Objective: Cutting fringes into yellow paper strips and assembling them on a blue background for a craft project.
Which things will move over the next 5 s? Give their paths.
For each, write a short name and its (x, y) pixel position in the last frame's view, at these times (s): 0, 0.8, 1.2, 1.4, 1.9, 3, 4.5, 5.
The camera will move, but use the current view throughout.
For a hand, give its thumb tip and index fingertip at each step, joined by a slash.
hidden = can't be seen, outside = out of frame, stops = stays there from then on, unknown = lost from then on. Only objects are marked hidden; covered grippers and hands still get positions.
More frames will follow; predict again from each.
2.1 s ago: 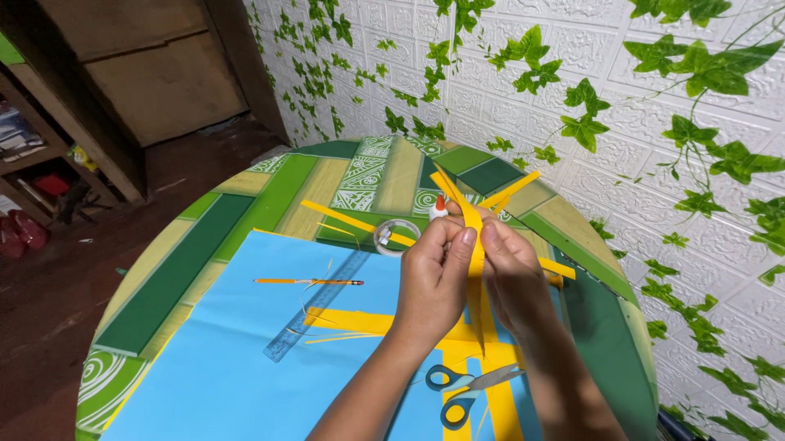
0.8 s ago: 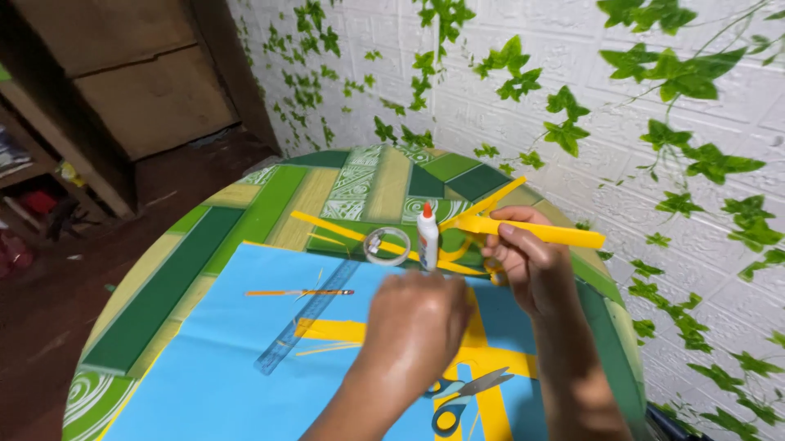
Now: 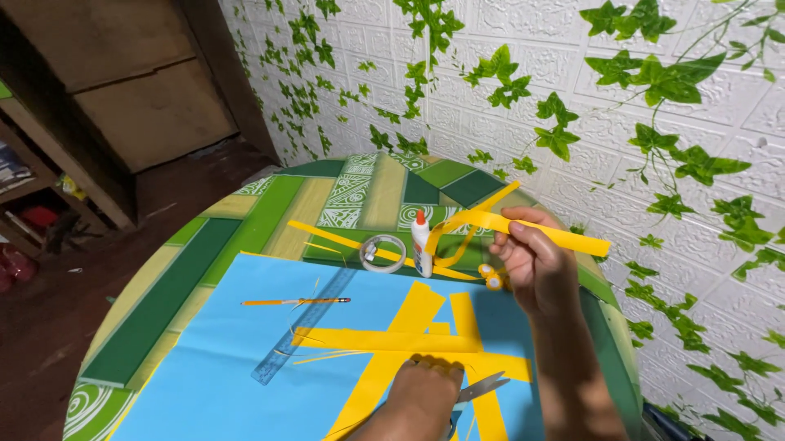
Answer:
long narrow yellow paper strips (stacked bunch): (500, 224) (502, 243) (481, 309) (480, 307) (484, 294) (485, 314) (498, 315) (500, 311)
left hand: (441, 418)/(455, 374) (494, 367)/(475, 302) (479, 373)/(474, 307) (485, 381)/(481, 311) (485, 388)/(488, 320) (494, 394)/(495, 327) (500, 396)/(502, 333) (491, 392)/(493, 329)
right hand: (515, 226)/(507, 216) (508, 235)/(491, 230) (478, 283)/(452, 283) (476, 288)/(451, 286) (512, 338)/(487, 329) (476, 296)/(459, 273) (485, 295)/(461, 273) (470, 304)/(464, 286)

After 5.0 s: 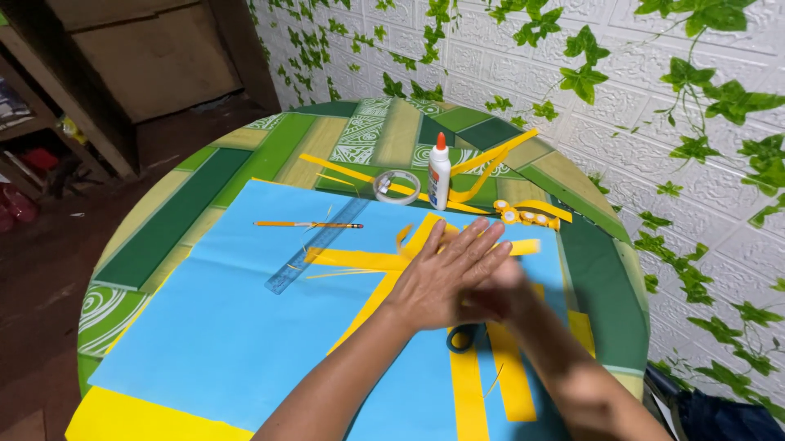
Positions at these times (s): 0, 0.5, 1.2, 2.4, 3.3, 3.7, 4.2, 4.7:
long narrow yellow paper strips (stacked bunch): (513, 247) (399, 246) (400, 247) (465, 247) (475, 245) (462, 255) (467, 255) (481, 231)
blue-handled scissors: (465, 332) (465, 332) (465, 332) (465, 332) (465, 332) (465, 332) (465, 332) (490, 312)
left hand: (502, 315)/(513, 247) (505, 317)/(513, 246) (508, 319)/(519, 254) (511, 329)/(521, 269) (462, 240)/(446, 188) (447, 248)/(445, 255) (446, 252)/(444, 239) (468, 332)/(484, 321)
right hand: (479, 250)/(475, 231) (497, 236)/(461, 227) (506, 252)/(468, 240) (495, 235)/(454, 226) (496, 230)/(465, 215) (479, 239)/(455, 231) (458, 251)/(455, 241) (489, 233)/(486, 225)

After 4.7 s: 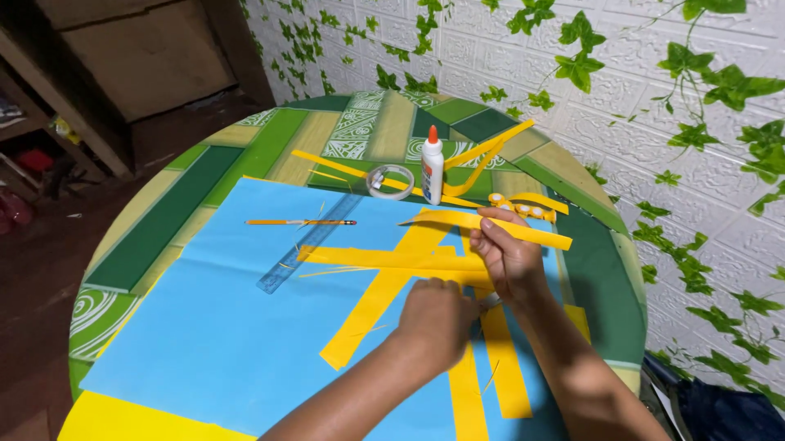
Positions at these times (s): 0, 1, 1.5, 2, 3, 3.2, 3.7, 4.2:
long narrow yellow paper strips (stacked bunch): (476, 222) (499, 210) (487, 228) (482, 234) stops
blue-handled scissors: (485, 304) (473, 266) (470, 263) (471, 259) (464, 262) stops
left hand: (465, 323)/(481, 312) (463, 306)/(467, 278) (468, 302)/(473, 276) (467, 300)/(467, 277) (466, 302)/(454, 296) (466, 303)/(454, 295) (462, 304)/(454, 296) (463, 304)/(449, 300)
right hand: (484, 223)/(481, 215) (510, 212)/(511, 203) (484, 229)/(485, 218) (477, 237)/(485, 225) stops

